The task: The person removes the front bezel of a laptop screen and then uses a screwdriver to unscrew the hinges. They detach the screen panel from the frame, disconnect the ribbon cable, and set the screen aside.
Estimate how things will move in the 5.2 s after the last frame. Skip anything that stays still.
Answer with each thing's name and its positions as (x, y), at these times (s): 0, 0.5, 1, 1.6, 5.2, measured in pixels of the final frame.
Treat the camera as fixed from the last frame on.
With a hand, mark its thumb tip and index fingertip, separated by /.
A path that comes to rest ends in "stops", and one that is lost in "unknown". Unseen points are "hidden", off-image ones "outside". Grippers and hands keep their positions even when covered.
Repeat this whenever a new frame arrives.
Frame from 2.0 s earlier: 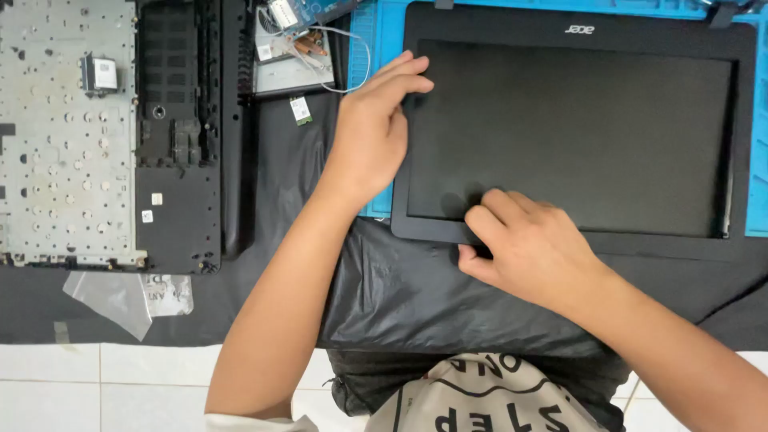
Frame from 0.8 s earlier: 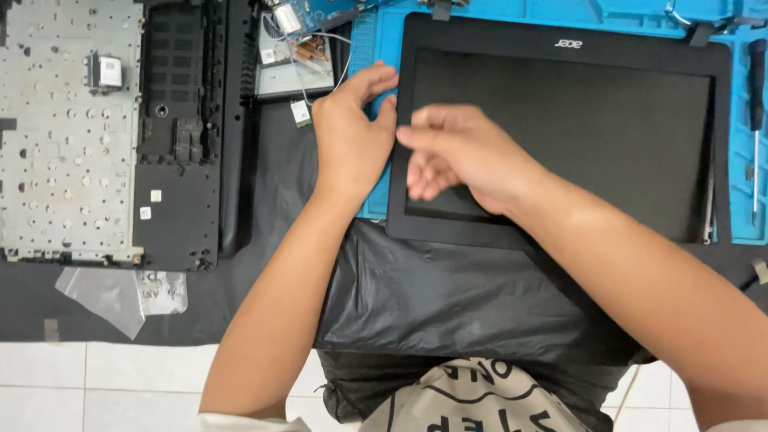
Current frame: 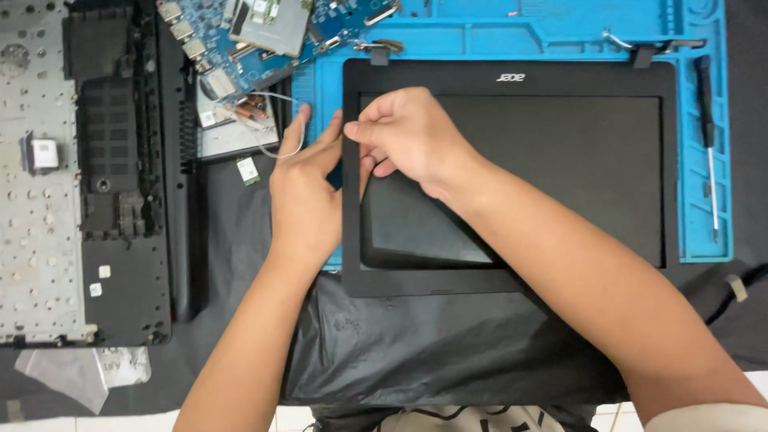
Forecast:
black Acer screen bezel: (510, 178) (527, 160) (516, 168) (463, 171) (70, 146)
left hand: (366, 163)/(355, 136) (362, 170)/(359, 144) (332, 166)/(355, 128) (363, 174)/(342, 132) outside
right hand: (348, 126)/(355, 140) (347, 123)/(355, 135) (536, 117)/(557, 91) (688, 119)/(715, 84) (651, 57)/(650, 48)

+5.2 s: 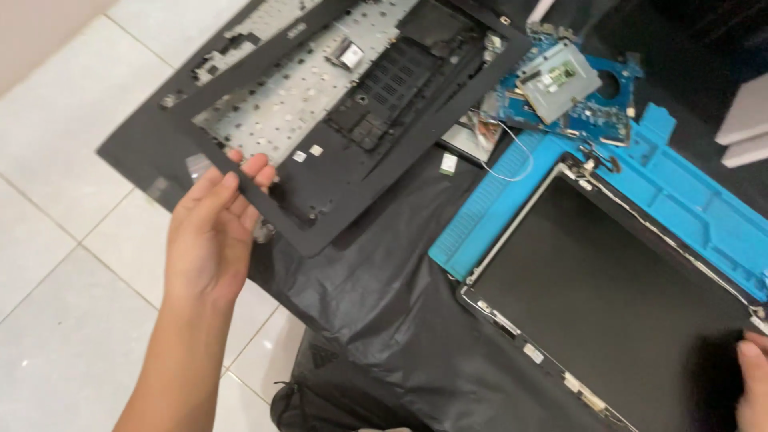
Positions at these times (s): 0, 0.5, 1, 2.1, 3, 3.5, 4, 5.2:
black Acer screen bezel: (348, 102) (359, 120) (358, 101) stops
left hand: (230, 177)/(239, 159) (248, 204)/(267, 183) (374, 284)/(300, 222) outside outside outside stops
right hand: (749, 361)/(748, 355) (732, 370)/(738, 372) outside outside outside outside outside outside

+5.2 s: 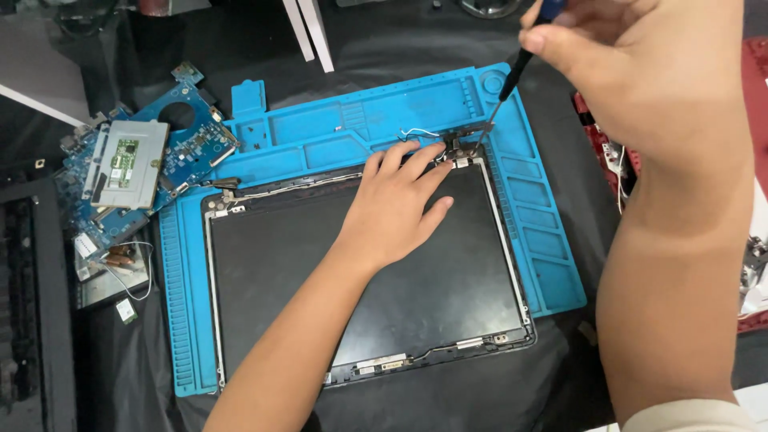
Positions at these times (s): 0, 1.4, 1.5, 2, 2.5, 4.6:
black screwdriver with blue cap: (511, 79) (510, 82) (512, 84) (504, 82) (511, 84) (548, 67)
left hand: (447, 204)/(447, 166) (445, 205)/(444, 167) (445, 205)/(444, 167) (445, 205)/(443, 167) (445, 205)/(444, 167) (317, 115)/(315, 101)
right hand: (550, 45)/(564, 34) (547, 46)/(555, 22) (541, 48)/(555, 26) (537, 60)/(557, 45) (525, 36)/(549, 20) (603, 3)/(583, 20)

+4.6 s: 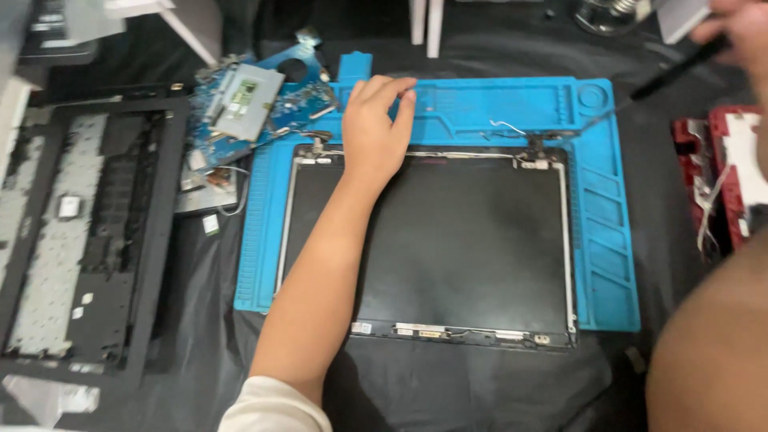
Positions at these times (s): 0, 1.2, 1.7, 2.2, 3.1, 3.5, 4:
black screwdriver with blue cap: (654, 84) hidden hidden hidden (576, 83) (571, 87) (560, 89)
left hand: (410, 96)/(411, 83) (489, 203)/(503, 156) stops

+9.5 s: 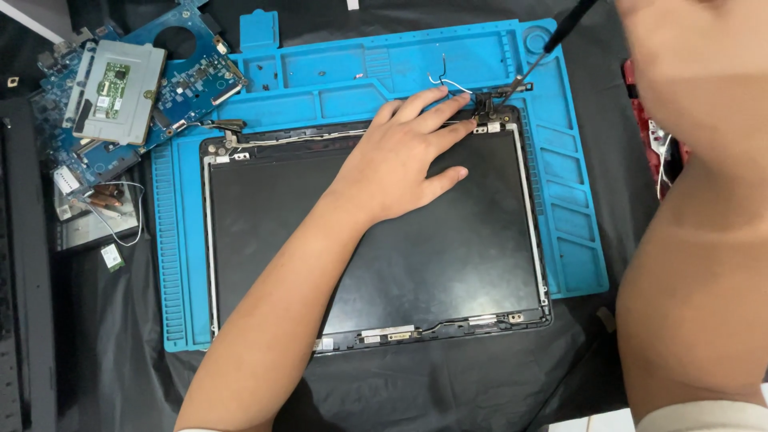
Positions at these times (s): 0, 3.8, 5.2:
left hand: (460, 176)/(469, 127) (423, 110)/(427, 81) (481, 187)/(476, 127)
right hand: (669, 0)/outside outside/(676, 10) outside

